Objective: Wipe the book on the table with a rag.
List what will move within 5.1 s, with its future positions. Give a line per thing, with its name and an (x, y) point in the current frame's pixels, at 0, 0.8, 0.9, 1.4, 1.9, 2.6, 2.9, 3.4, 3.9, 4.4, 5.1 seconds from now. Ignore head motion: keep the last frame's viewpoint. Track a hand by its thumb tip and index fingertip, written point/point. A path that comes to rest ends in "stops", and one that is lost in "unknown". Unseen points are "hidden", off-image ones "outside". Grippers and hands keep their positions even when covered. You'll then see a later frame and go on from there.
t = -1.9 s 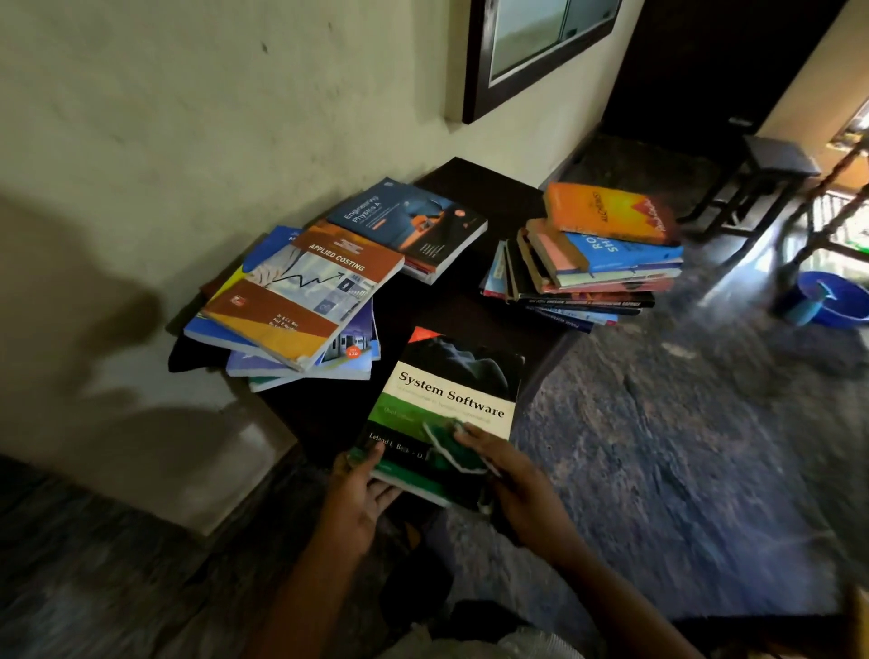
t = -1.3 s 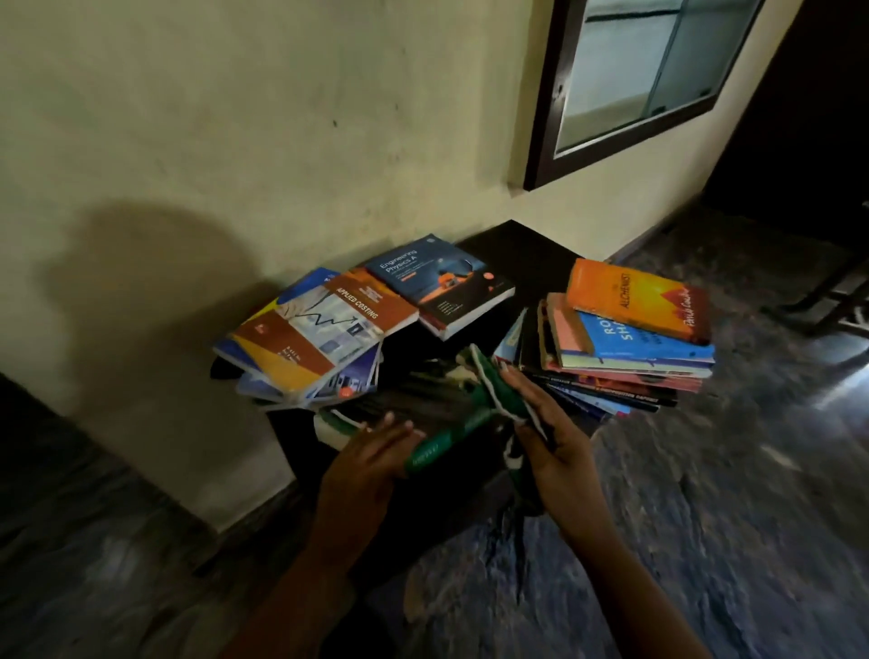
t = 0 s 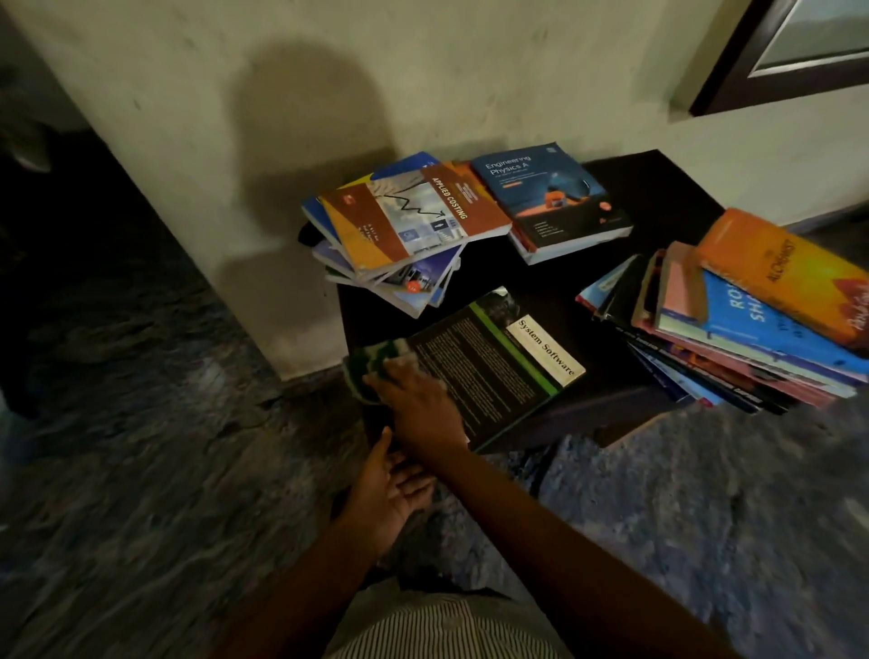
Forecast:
green and white rag: (377, 368) (420, 417) (435, 406) (491, 332) (538, 177) (532, 269) (601, 296) (625, 321) (658, 265) (516, 315) (426, 345)
green and black System Software book: (464, 374) (464, 374) (464, 374) (448, 371) (468, 107) (401, 212) stops
blue Engineering Physics book: (549, 197) (549, 197) (549, 197) (549, 197) (549, 197) (549, 197) (549, 197) (547, 194) (597, 160) (490, 335) (463, 387)
left hand: (396, 431)/(426, 449) (390, 411)/(427, 430) (384, 404)/(428, 430) (423, 369)/(417, 363) (414, 146)/(407, 103) (414, 283)/(433, 248) (513, 264)/(514, 259) (558, 214)/(555, 230) (558, 181)/(567, 180) (433, 361)/(432, 365) (360, 407)/(389, 417)
right hand: (391, 408)/(372, 377) (437, 456)/(417, 420) (460, 428)/(442, 396) (511, 351)/(501, 311) (559, 212)/(561, 147) (551, 293)/(545, 250) (610, 321)/(613, 278) (643, 352)/(651, 307) (670, 306)/(686, 251) (550, 345)/(529, 299) (444, 389)/(432, 345)

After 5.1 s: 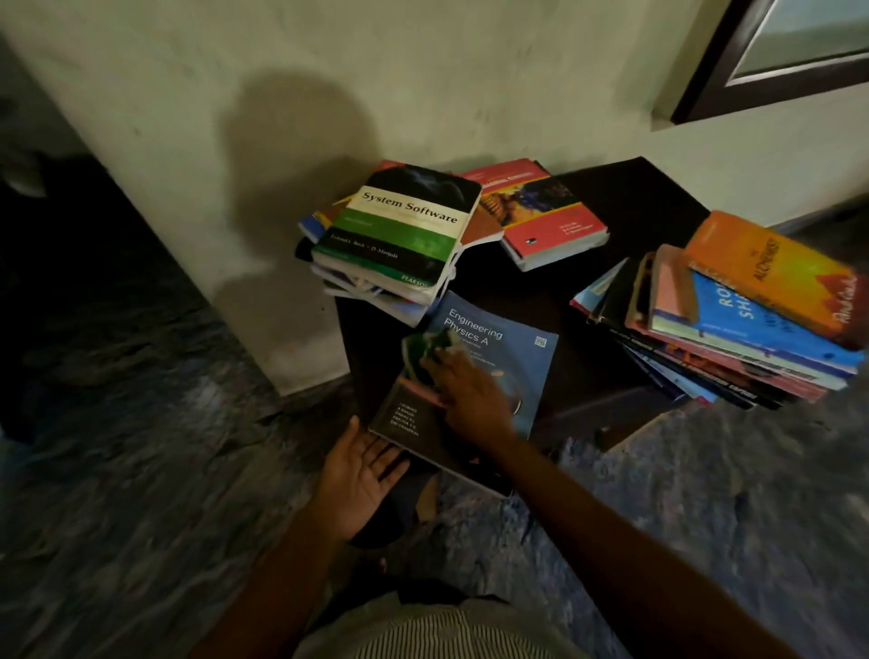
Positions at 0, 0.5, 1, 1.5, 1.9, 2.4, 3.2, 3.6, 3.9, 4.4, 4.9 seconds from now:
green and white rag: (425, 353) (524, 313) (463, 434) (557, 332) (566, 449) (523, 338) (563, 373) (459, 475) (521, 378) (581, 206) (522, 297)
blue Engineering Physics book: (466, 394) (466, 394) (464, 387) (523, 294) (494, 406) (489, 416) (489, 416) (489, 416) (486, 403) (522, 130) (415, 235)
left hand: (362, 416)/(391, 426) (371, 423)/(391, 426) (393, 425)/(394, 425) (465, 314)/(456, 304) (465, 497)/(475, 483) (427, 478)/(444, 491) (418, 460)/(442, 475) (428, 446)/(453, 461) (453, 405)/(448, 380) (445, 176)/(457, 125) (409, 308)/(425, 263)
right hand: (444, 396)/(431, 352) (532, 361)/(519, 326) (493, 467)/(465, 440) (579, 373)/(566, 327) (576, 461)/(559, 431) (520, 367)/(526, 337) (571, 417)/(570, 371) (490, 501)/(462, 476) (559, 399)/(535, 360) (618, 250)/(603, 186) (556, 320)/(533, 277)

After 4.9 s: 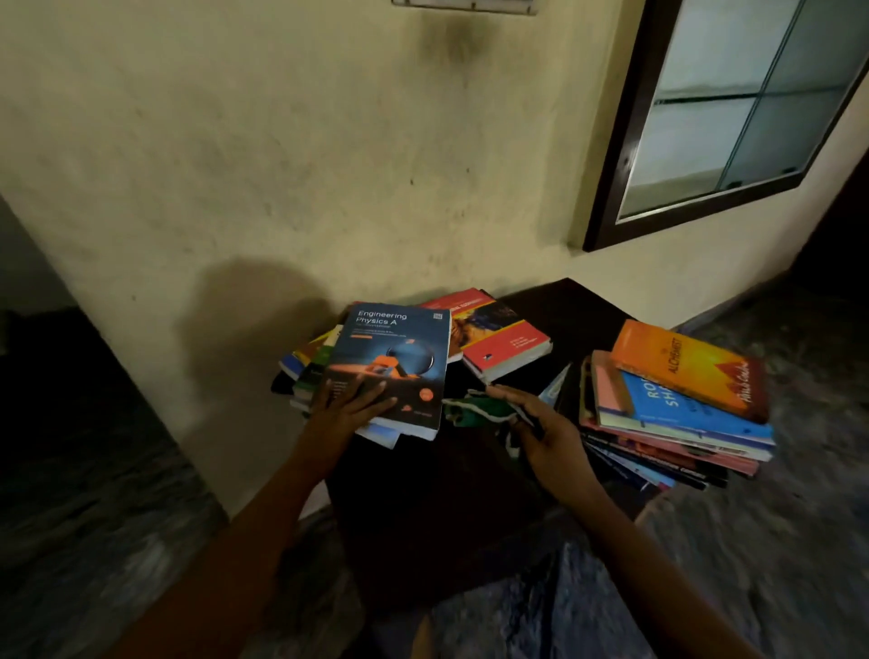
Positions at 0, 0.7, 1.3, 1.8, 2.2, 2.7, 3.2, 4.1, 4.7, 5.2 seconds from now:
green and white rag: (482, 412) (520, 394) (544, 414) (546, 403) (544, 401) (554, 399) (558, 398) (490, 423) (452, 426) (380, 521)
blue Engineering Physics book: (386, 365) (371, 341) stops
red Managerial Economics book: (486, 332) (486, 332) (483, 317) (485, 317) (485, 316) (487, 320) (493, 341) (479, 457) (456, 505) (456, 505)
left hand: (386, 432)/(396, 388) (443, 404)/(426, 380) (472, 356)/(485, 361) (470, 352)/(486, 358) (471, 339)/(491, 352) (502, 354)/(514, 368) (488, 392)/(491, 400) (446, 498)/(446, 494) (365, 542)/(389, 555) (332, 547)/(390, 552)
right hand: (514, 428)/(488, 394) (547, 414)/(530, 378) (572, 435)/(553, 399) (571, 424)/(554, 388) (568, 425)/(553, 386) (580, 422)/(564, 387) (583, 418)/(568, 385) (514, 425)/(492, 400) (474, 446)/(460, 408) (408, 572)/(383, 554)

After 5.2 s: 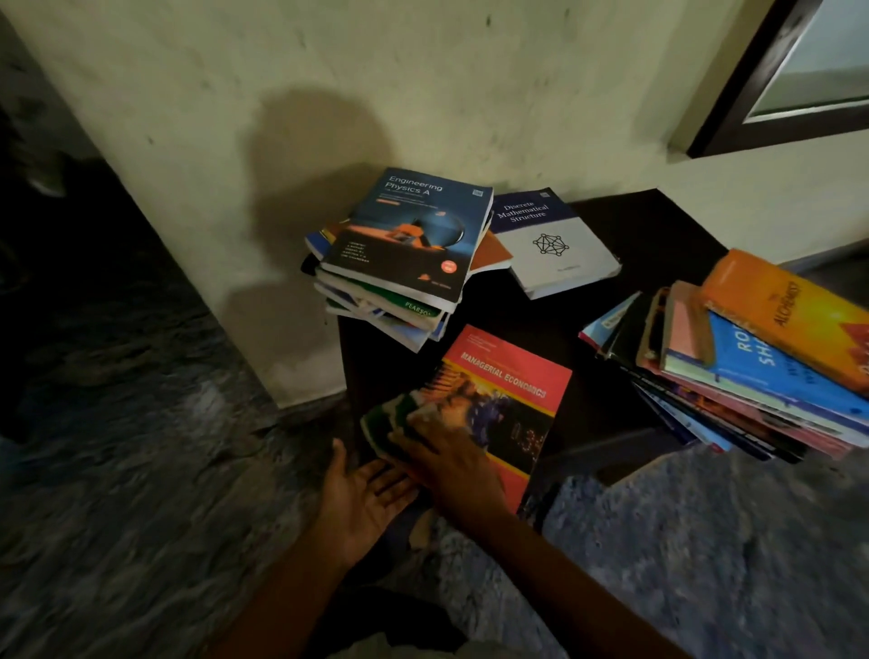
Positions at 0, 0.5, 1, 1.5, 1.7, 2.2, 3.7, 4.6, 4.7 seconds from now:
green and white rag: (394, 423) (510, 363) (452, 497) (569, 426) (550, 471) (503, 353) (502, 371) (533, 261) (560, 265)
red Managerial Economics book: (481, 417) (481, 417) (479, 418) (482, 371) (472, 418) (468, 441) (465, 411) (405, 230) (406, 230)
left hand: (342, 438)/(400, 454) (377, 446)/(400, 461) (418, 442)/(424, 440) (466, 442)/(494, 420) (452, 515)/(480, 482) (393, 503)/(409, 518) (424, 448)/(421, 410) (403, 297)/(432, 265) (437, 304)/(463, 276)
right hand: (415, 477)/(392, 454) (527, 409)/(514, 380) (501, 512)/(464, 483) (596, 469)/(578, 418) (575, 502)/(558, 458) (506, 388)/(497, 354) (550, 399)/(521, 351) (551, 297)/(577, 229) (568, 299)/(594, 240)

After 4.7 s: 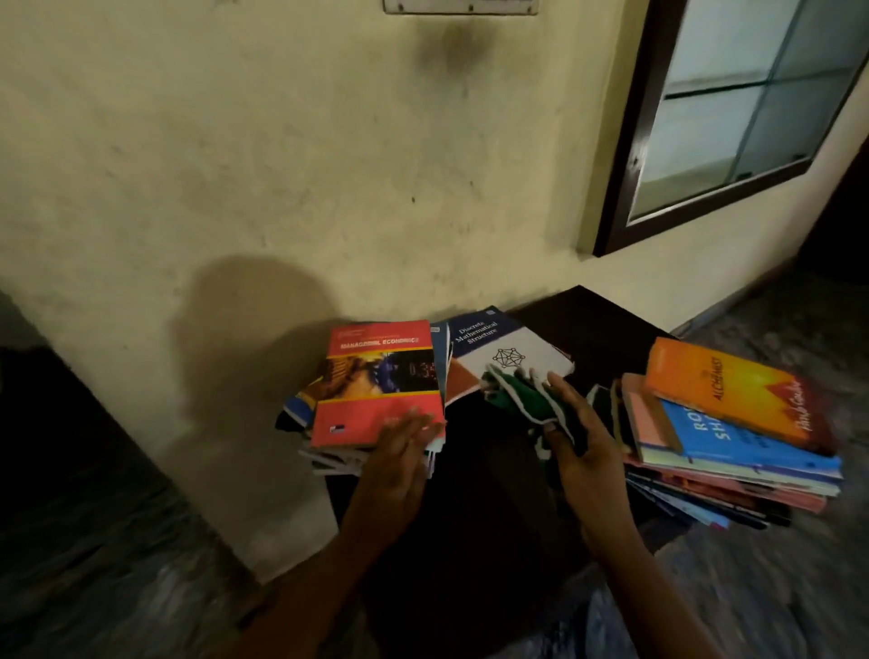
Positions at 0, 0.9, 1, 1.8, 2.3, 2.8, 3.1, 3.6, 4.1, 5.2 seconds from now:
green and white rag: (527, 398) (603, 447) (604, 438) (515, 445) (471, 458) (385, 618) (485, 465) (459, 623) (581, 481) (464, 491)
white and navy Discrete Mathematical Structure book: (505, 352) (503, 354) (505, 354) (511, 509) (475, 579) (473, 578) (473, 578) (472, 566) (500, 465) (484, 583)
left hand: (426, 451)/(444, 419) (504, 394)/(504, 404) (501, 396)/(502, 401) (415, 529)/(428, 521) (384, 633)/(403, 629) (350, 625)/(402, 611) (367, 621)/(401, 622) (400, 620)/(408, 625) (473, 503)/(451, 499) outside
right hand: (543, 426)/(548, 374) (629, 485)/(624, 433) (628, 477)/(626, 425) (555, 461)/(529, 416) (494, 478)/(482, 438) outside (518, 508)/(495, 463) outside/(461, 651) (611, 515)/(599, 470) (482, 520)/(469, 483)

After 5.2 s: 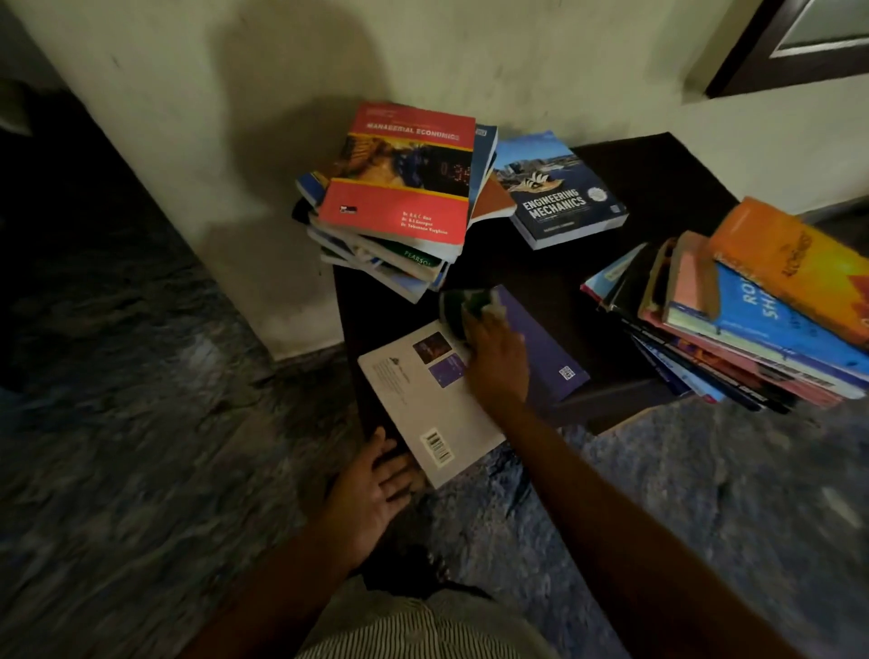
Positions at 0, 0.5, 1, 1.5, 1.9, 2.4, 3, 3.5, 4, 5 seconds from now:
green and white rag: (468, 311) (479, 323) (404, 446) (479, 329) (551, 123) (531, 233) (631, 292) (633, 318) (679, 224) (503, 277)
white and navy Discrete Mathematical Structure book: (464, 383) (464, 383) (464, 383) (465, 379) (493, 129) (415, 178) stops
Engineering Mechanics book: (554, 187) (554, 187) (554, 187) (554, 187) (554, 187) (554, 187) (554, 187) (573, 148) (635, 88) (489, 396)
left hand: (384, 433)/(402, 441) (379, 435)/(405, 445) (366, 418)/(411, 431) (425, 403)/(425, 371) (393, 148)/(404, 98) (385, 252)/(412, 216) (528, 242)/(528, 254) (564, 196)/(552, 203) (557, 121)/(568, 126) (379, 411)/(405, 417)
right hand: (479, 340)/(474, 306) (523, 357)/(513, 310) (442, 477)/(414, 445) (527, 337)/(495, 302) (616, 168)/(596, 63) (571, 252)/(555, 202) (661, 332)/(655, 276) (664, 355)/(657, 304) (706, 260)/(716, 196) (523, 316)/(516, 275)

